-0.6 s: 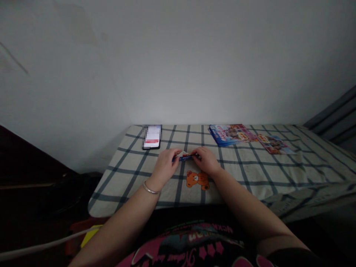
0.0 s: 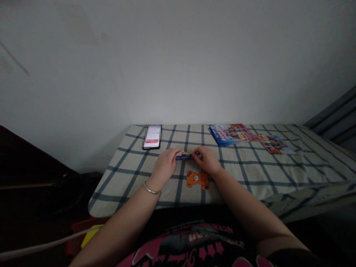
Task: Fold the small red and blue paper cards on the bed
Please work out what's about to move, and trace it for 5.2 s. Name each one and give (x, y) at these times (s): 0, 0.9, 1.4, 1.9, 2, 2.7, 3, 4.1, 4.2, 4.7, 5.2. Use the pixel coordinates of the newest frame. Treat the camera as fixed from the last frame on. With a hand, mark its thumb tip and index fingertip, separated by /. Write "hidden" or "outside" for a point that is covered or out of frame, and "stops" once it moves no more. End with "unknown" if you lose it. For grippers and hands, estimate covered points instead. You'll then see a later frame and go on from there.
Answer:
left hand: (176, 155)/(181, 152) (177, 158)/(181, 154) (176, 158)/(180, 154) (179, 160)/(181, 158) (179, 161)/(181, 158) (179, 161)/(177, 160) (178, 158)/(178, 155) (179, 163)/(183, 161) (181, 164)/(185, 163) (181, 165)/(187, 164) (180, 164)/(185, 159)

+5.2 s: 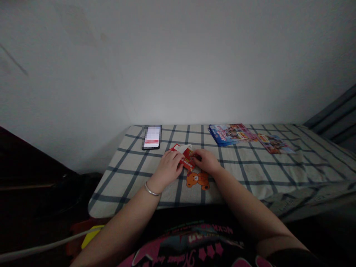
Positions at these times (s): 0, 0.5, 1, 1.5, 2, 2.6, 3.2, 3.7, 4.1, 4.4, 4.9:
red and blue folded paper: (184, 156) (184, 155) (184, 156) (185, 154) (184, 152) (186, 149) (189, 151) (188, 153) stops
left hand: (180, 164)/(185, 159) (186, 170)/(187, 163) (186, 171)/(188, 164) (188, 174)/(186, 161) (186, 170)/(185, 162) (179, 162)/(182, 159) stops
right hand: (194, 158)/(191, 158) (193, 159)/(191, 158) (193, 159)/(190, 158) (193, 161)/(188, 161) (192, 163)/(186, 162) (196, 157)/(190, 149) (200, 153)/(197, 144) (198, 156)/(193, 154) (195, 158)/(192, 155) stops

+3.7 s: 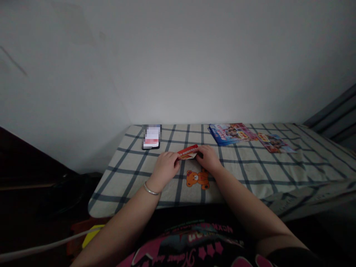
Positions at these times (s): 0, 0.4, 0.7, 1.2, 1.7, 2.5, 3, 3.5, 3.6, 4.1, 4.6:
red and blue folded paper: (188, 152) (187, 153) (187, 153) (187, 153) (187, 153) (186, 155) (183, 155) stops
left hand: (178, 162)/(180, 160) (178, 162)/(181, 160) (178, 162)/(181, 160) (179, 162)/(181, 160) (179, 162)/(182, 160) (181, 161)/(181, 160) (179, 162)/(179, 160) (183, 165)/(185, 164) (182, 165)/(185, 164) (185, 168)/(186, 165) (185, 167)/(187, 167)
right hand: (198, 155)/(193, 153) (195, 157)/(192, 155) (195, 157)/(191, 155) (195, 158)/(192, 155) (196, 158)/(191, 155) (192, 160)/(190, 158) (191, 162)/(190, 162) (192, 162)/(189, 161) (193, 162)/(189, 161) (192, 160)/(190, 161) (191, 159)/(191, 159)

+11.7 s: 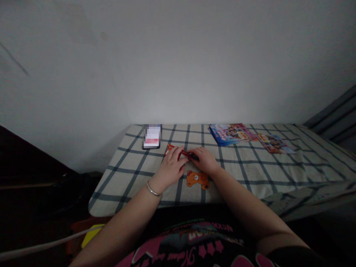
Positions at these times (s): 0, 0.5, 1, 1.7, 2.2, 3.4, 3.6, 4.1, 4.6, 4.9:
left hand: (182, 166)/(189, 160) (183, 166)/(187, 159) (183, 167)/(187, 160) (184, 166)/(187, 162) (183, 167)/(187, 162) (180, 158)/(181, 159) stops
right hand: (191, 158)/(188, 153) (189, 161)/(188, 157) (190, 162)/(188, 159) (191, 162)/(189, 159) (191, 162)/(189, 159) (191, 160)/(189, 159) (191, 159)/(189, 158) (194, 156)/(192, 155) (199, 152)/(196, 152) (198, 153)/(195, 152)

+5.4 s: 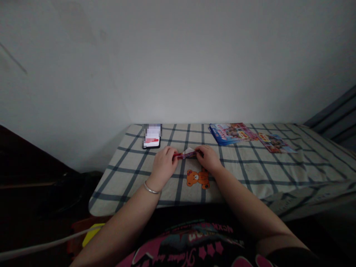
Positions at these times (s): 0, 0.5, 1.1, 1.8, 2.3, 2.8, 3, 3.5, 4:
left hand: (175, 156)/(177, 155) (176, 158)/(177, 157) (176, 158)/(177, 159) (177, 160)/(178, 161) (178, 158)/(178, 157) (178, 159)/(178, 159) (176, 157)/(180, 154) (177, 157)/(182, 157) (180, 159)/(186, 156)
right hand: (197, 153)/(194, 152) (197, 154)/(194, 153) (196, 154)/(193, 153) (196, 154)/(193, 153) (193, 156)/(191, 156) (192, 157)/(190, 156) (193, 156)/(192, 153) (194, 154)/(192, 154) (187, 162)/(187, 158)

